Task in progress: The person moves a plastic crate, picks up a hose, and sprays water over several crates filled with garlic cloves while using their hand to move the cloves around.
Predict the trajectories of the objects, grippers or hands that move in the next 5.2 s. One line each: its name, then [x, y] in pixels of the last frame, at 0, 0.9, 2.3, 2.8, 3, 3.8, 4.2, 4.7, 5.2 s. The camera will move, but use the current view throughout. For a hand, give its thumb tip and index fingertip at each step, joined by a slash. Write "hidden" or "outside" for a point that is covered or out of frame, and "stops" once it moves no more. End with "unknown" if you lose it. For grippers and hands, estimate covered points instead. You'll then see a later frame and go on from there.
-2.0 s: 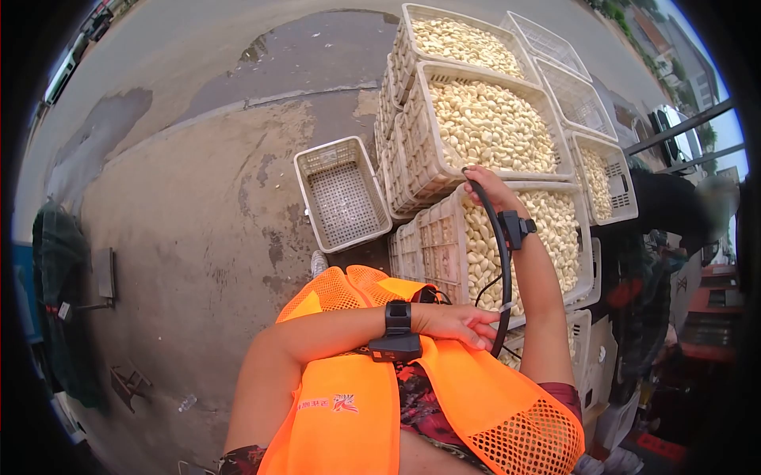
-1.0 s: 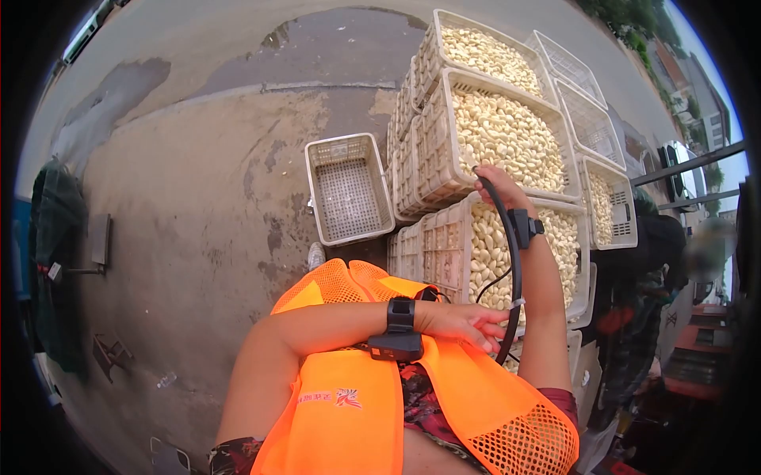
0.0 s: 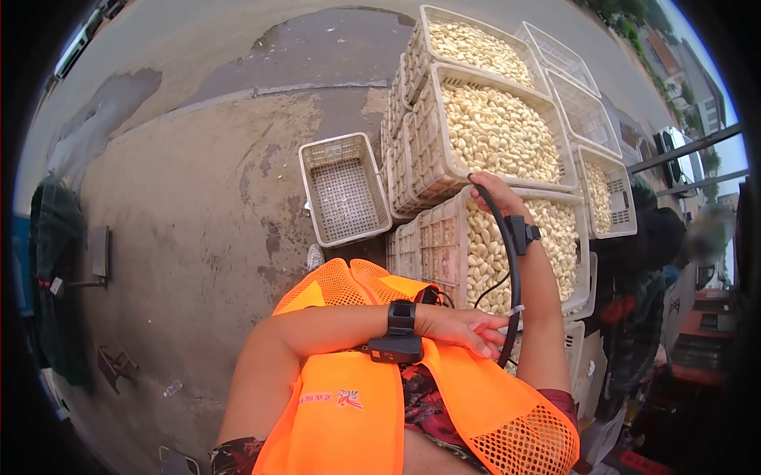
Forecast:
black rubber hose: [512, 259] [539, 260] [541, 296] [510, 293] [517, 295] [527, 295] [523, 289] [521, 276] [538, 286]
left hand: [489, 358]/[522, 332] [497, 347]/[520, 320] [494, 364]/[517, 340] [492, 366]/[503, 353] [495, 370]/[506, 359] [497, 373]/[510, 361] [497, 367]/[507, 355] [498, 364]/[516, 345] [499, 365]/[512, 344]
right hand: [472, 175]/[472, 180] [542, 172]/[539, 172] [555, 219]/[552, 223] [495, 203]/[491, 206] [509, 207]/[505, 209] [530, 207]/[526, 207] [520, 200]/[515, 199] [515, 189]/[510, 188] [551, 204]/[548, 203]

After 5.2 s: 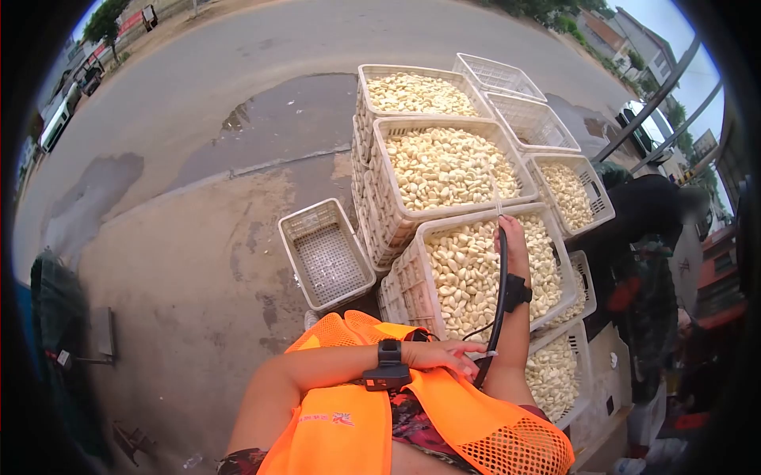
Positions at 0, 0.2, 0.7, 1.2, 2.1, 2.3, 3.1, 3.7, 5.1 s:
black rubber hose: [502, 294] [496, 294] [467, 302] [484, 306] [459, 302] [463, 304] [464, 294] [460, 298] [456, 366]
left hand: [472, 373]/[488, 353] [471, 369]/[485, 356] [470, 373]/[468, 379] [474, 378]/[466, 382] [469, 371]/[461, 379] [470, 371]/[459, 379] [470, 367]/[464, 378] [467, 366]/[460, 376] [430, 430]/[456, 421]
right hand: [500, 217]/[498, 217] [491, 215]/[489, 214] [445, 225]/[443, 226] [475, 228]/[473, 227] [426, 231]/[424, 232] [431, 232]/[428, 233] [435, 220]/[431, 220] [430, 224]/[427, 226] [437, 288]/[436, 294]

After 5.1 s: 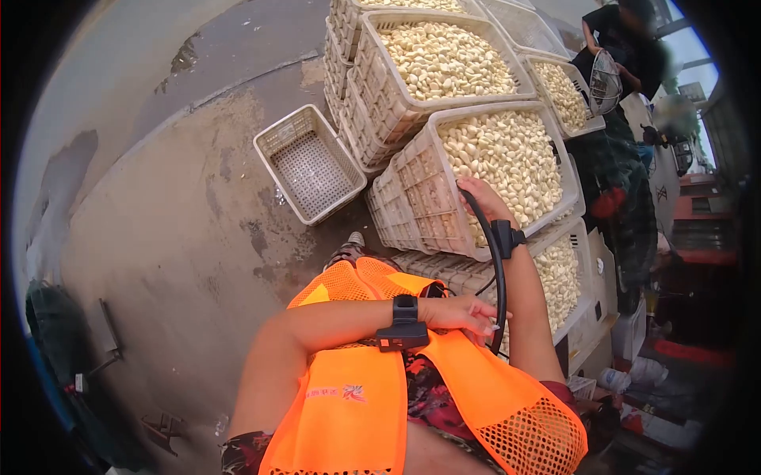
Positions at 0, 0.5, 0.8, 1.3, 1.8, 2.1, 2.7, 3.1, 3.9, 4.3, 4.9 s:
black rubber hose: [497, 261] [497, 301] [513, 313] [521, 319] [522, 319] [523, 322] [522, 319] [524, 320] [523, 320] stops
left hand: [491, 334]/[507, 321] [475, 395]/[495, 378] [494, 405]/[508, 377] [526, 387]/[518, 387] [527, 381]/[524, 379] [526, 382]/[523, 379] [526, 384]/[520, 384] stops
right hand: [460, 180]/[459, 187] [467, 210]/[466, 219] [473, 226]/[473, 236] [476, 242]/[475, 251] [481, 245]/[473, 244] [486, 247]/[478, 247] [486, 242]/[477, 235] [494, 243]/[484, 235] [490, 245]/[483, 237] stops

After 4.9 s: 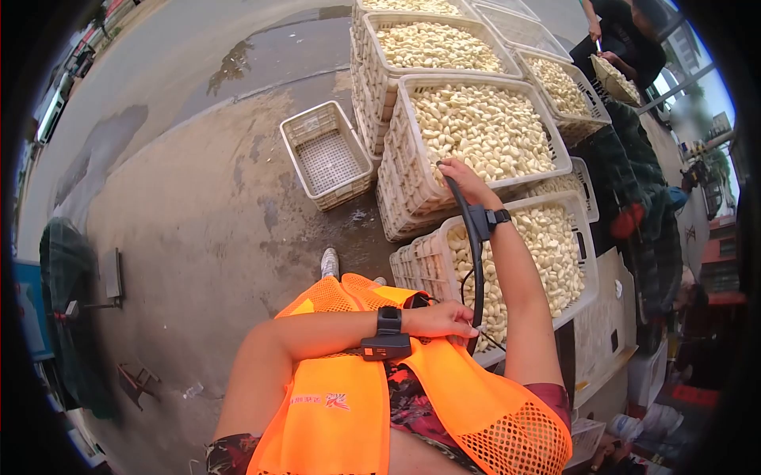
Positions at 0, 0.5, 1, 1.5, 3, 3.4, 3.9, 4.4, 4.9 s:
black rubber hose: [477, 255] [475, 252] [475, 251] [475, 250] [494, 280] [490, 271] [442, 231] [417, 195] [430, 188]
left hand: [476, 333]/[474, 337] [475, 332]/[464, 338] [476, 332]/[465, 338] [476, 332]/[466, 338] [508, 340]/[503, 345] [503, 337]/[499, 340] [419, 262]/[415, 293] [358, 211]/[340, 231] [375, 196]/[358, 205]
right hand: [440, 166]/[437, 167] [437, 166]/[434, 166] [438, 167]/[435, 168] [437, 167]/[435, 168] [459, 185]/[466, 197] [460, 183]/[468, 200] [452, 172]/[455, 191] [469, 167]/[463, 176] [492, 164]/[492, 174]

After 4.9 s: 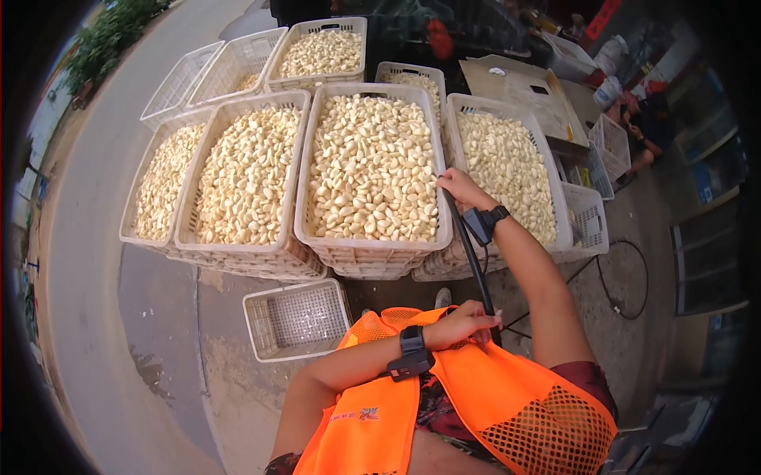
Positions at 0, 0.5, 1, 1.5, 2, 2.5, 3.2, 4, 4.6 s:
black rubber hose: [472, 259] [471, 255] [443, 254] [419, 237] [406, 245] [382, 256] [349, 251] [370, 204] [390, 195]
left hand: [499, 316]/[496, 330] [497, 311]/[494, 322] [488, 320]/[491, 323] [464, 307]/[468, 308] [463, 321]/[466, 321] [449, 327]/[455, 324] [427, 324]/[432, 319] [452, 257]/[454, 254] [472, 241]/[473, 237]
right hand: [437, 181]/[442, 184] [429, 181]/[432, 184] [379, 188]/[382, 188] [354, 155]/[357, 154] [340, 177]/[343, 176] [304, 194]/[307, 192] [275, 188]/[280, 185] [284, 164]/[286, 163] [301, 155]/[299, 154]

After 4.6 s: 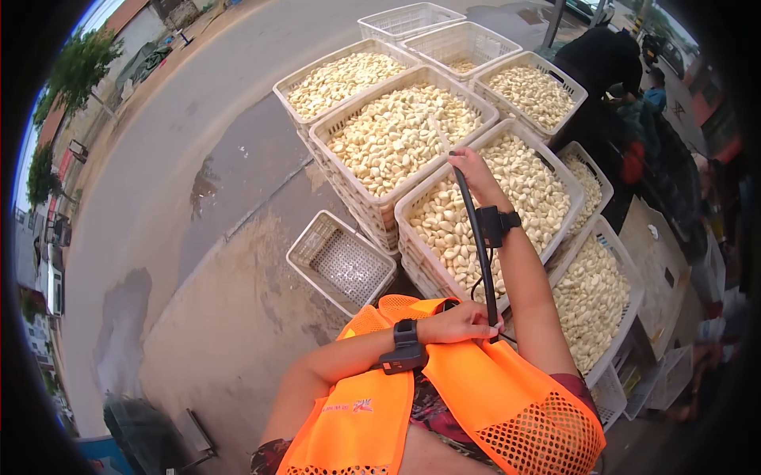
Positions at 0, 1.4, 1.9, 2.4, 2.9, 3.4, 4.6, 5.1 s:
black rubber hose: [480, 245] [447, 257] [460, 246] [437, 273] [441, 264] [435, 256] [436, 257] [444, 259]
left hand: [496, 333]/[500, 332] [481, 340]/[482, 339] [481, 336]/[484, 335] [473, 338]/[483, 325] [473, 341]/[478, 337] stops
right hand: [449, 156]/[449, 154] [396, 182]/[394, 182] [420, 162]/[420, 162] [387, 193]/[396, 202] [388, 202]/[391, 204] [381, 190]/[382, 191] [386, 200]/[388, 202] [397, 198]/[399, 201]

